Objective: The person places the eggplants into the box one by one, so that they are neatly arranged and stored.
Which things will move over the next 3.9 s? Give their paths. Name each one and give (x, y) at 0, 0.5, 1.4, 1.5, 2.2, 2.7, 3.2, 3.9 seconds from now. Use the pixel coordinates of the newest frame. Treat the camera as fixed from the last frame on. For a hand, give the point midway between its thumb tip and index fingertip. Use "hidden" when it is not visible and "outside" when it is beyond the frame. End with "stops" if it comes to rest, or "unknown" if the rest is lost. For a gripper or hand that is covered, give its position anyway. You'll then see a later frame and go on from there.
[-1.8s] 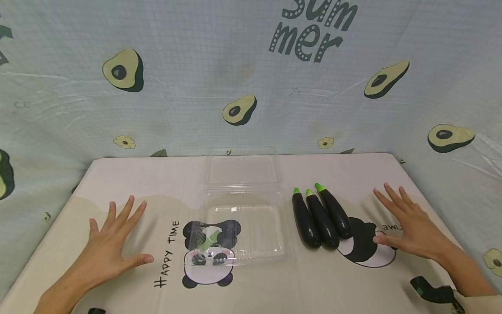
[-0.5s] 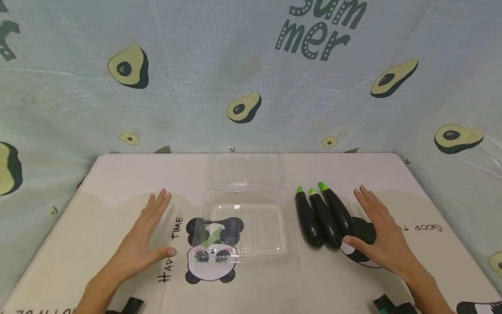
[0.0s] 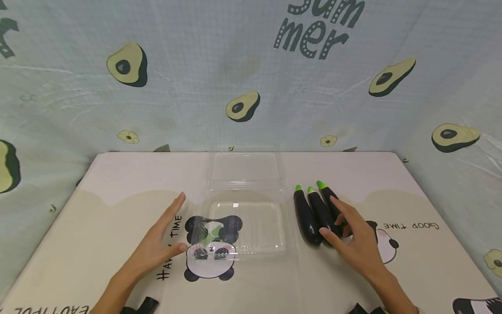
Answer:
dark purple eggplant with green stem: (306, 216) (306, 216) (306, 216) (306, 216) (305, 216) (305, 216) (307, 214) (312, 198)
left hand: (185, 218) (196, 219) (199, 226) stops
right hand: (324, 215) (318, 217) (304, 228) (303, 228) (303, 227) (305, 226) (309, 223) (317, 210)

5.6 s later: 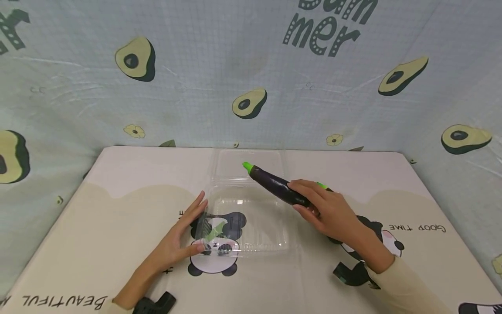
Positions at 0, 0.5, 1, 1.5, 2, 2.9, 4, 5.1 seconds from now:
dark purple eggplant with green stem: (277, 186) (261, 196) (254, 205) (254, 207) (253, 205) stops
right hand: (289, 197) (274, 204) (263, 211) (260, 212) (261, 210) (262, 209) (263, 203) (270, 197)

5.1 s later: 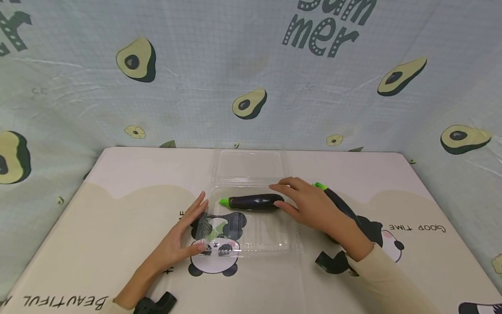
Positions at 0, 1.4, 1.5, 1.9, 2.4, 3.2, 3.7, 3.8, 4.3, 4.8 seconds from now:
dark purple eggplant with green stem: (325, 208) (325, 208) (325, 208) (325, 208) (325, 208) (325, 208) (333, 216) (332, 216) (330, 217) (327, 217)
right hand: (269, 197) (322, 207) (325, 208) (331, 214) (332, 220) (325, 222) (323, 225) stops

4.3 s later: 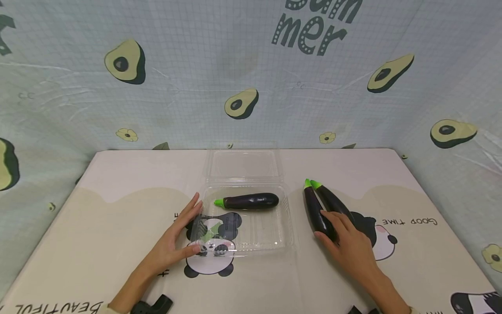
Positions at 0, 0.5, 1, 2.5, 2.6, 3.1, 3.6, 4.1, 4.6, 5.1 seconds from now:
dark purple eggplant with green stem: (317, 213) (314, 212) (314, 213) (317, 205) (314, 204) (300, 198) (280, 196) (262, 201) (256, 207) (252, 209)
right hand: (315, 223) (315, 225) (315, 223) (318, 215) (317, 213) (308, 209) (291, 205) (276, 208) (269, 212) (265, 212)

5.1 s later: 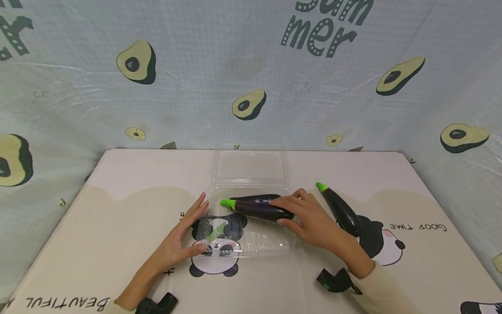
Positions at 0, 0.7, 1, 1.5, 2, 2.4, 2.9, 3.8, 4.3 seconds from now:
right hand: (271, 213) (267, 216) stops

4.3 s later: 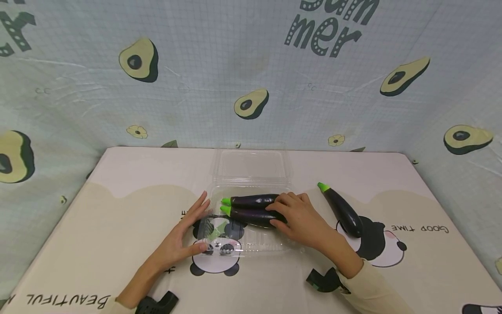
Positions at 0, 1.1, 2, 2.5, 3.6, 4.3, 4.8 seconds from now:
right hand: (265, 216) (268, 215) (297, 204) (321, 202) (346, 208) (347, 210) (343, 211)

